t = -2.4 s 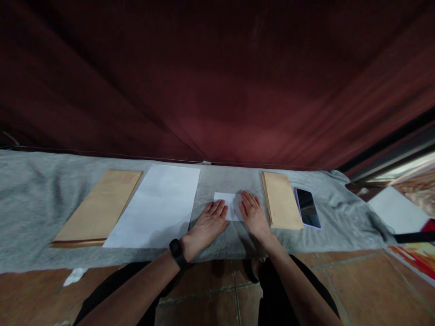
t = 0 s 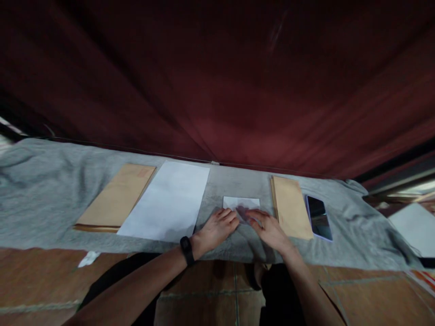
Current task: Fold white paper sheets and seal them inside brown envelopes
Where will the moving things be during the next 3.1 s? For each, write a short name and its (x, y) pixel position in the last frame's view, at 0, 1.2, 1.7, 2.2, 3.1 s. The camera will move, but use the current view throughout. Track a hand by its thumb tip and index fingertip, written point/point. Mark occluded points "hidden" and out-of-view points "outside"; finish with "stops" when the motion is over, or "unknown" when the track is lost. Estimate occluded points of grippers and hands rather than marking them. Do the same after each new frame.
brown envelope: (119, 195) (119, 195) (119, 194) (91, 148) (206, 188)
left hand: (232, 226)/(234, 228) (138, 189)/(121, 180) (114, 195)/(97, 192) (93, 170)/(87, 167) (203, 194)/(199, 189)

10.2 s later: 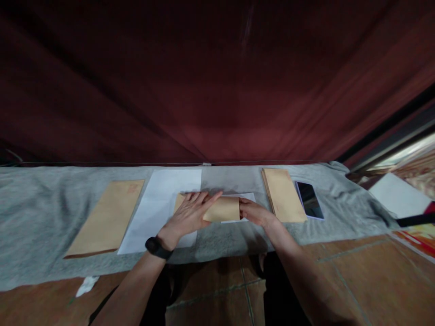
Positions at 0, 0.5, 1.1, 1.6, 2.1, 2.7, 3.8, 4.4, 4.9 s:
folded white paper: (241, 203) (241, 203) (241, 203) (252, 193) (250, 186) (241, 195) (240, 191) (250, 192) hidden
brown envelope: (208, 207) (201, 204) (193, 201) (193, 201) (194, 202) (190, 199) (208, 200) (215, 193) (224, 184)
left hand: (210, 220)/(221, 194) (208, 216)/(215, 188) (196, 215)/(203, 185) (195, 214)/(202, 185) (197, 217)/(203, 186) (196, 212)/(200, 181) (214, 212)/(220, 185) (215, 206)/(221, 184) (227, 200)/(224, 199)
right hand: (230, 207)/(224, 203) (240, 195)/(238, 194) (248, 207)/(254, 202) (262, 191)/(264, 192) (263, 186)/(261, 185) (254, 192)/(253, 195) (236, 201)/(234, 201) (241, 199)/(241, 199) (243, 199)/(244, 197)

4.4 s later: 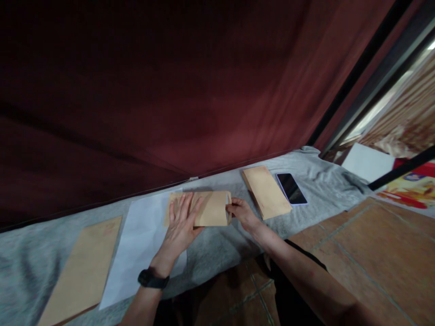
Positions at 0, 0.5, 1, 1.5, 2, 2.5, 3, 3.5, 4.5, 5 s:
brown envelope: (198, 209) (205, 197) (205, 200) (209, 202) (214, 202) stops
left hand: (201, 223)/(200, 199) (211, 213)/(209, 213) (213, 215)/(210, 212) (212, 218)/(209, 212) (211, 219)/(205, 207) (215, 220)/(217, 209) (217, 201)/(219, 191) (222, 193)/(223, 182) (234, 241)/(234, 221) (228, 236)/(232, 226)
right hand: (224, 208)/(225, 208) (226, 207)/(228, 205) (223, 213)/(222, 210) (225, 217)/(227, 216) (229, 215)/(231, 212) (232, 217)/(231, 211) (230, 219)/(222, 209) (230, 219)/(224, 210) (233, 207)/(226, 203) (221, 214)/(215, 204)

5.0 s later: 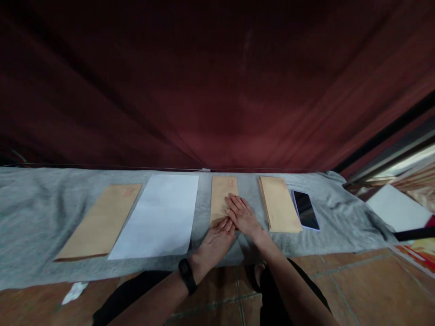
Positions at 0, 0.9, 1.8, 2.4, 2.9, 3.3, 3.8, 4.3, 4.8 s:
left hand: (232, 235)/(237, 227) (223, 239)/(233, 227) (219, 232)/(223, 231) (216, 229)/(220, 232) (216, 229)/(221, 229) (219, 231)/(223, 230) (219, 232)/(222, 229) (232, 245)/(230, 227) (215, 237)/(218, 228)
right hand: (229, 212)/(226, 200) (213, 202)/(209, 192) (234, 227)/(225, 228) (235, 224)/(233, 226) (228, 233)/(223, 227) (229, 241)/(225, 227) (238, 239)/(233, 227) (234, 237)/(229, 225) (240, 233)/(235, 225)

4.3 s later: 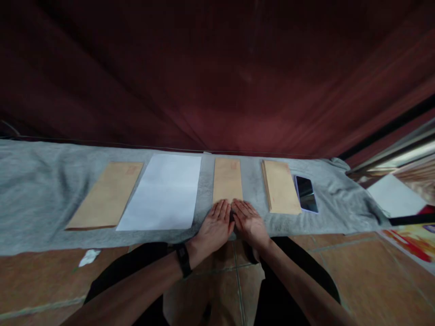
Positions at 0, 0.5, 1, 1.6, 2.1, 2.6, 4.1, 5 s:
left hand: (233, 222)/(231, 206) (217, 215)/(220, 207) (223, 212)/(230, 197) (231, 203)/(234, 191) (224, 203)/(233, 194) (228, 211)/(236, 206) (219, 201)/(219, 187) (219, 201)/(213, 178)
right hand: (235, 216)/(231, 205) (241, 212)/(236, 205) (229, 210)/(226, 196) (238, 198)/(236, 187) (231, 174)/(231, 164) (224, 188)/(215, 185) (245, 205)/(247, 191) (232, 208)/(232, 205)

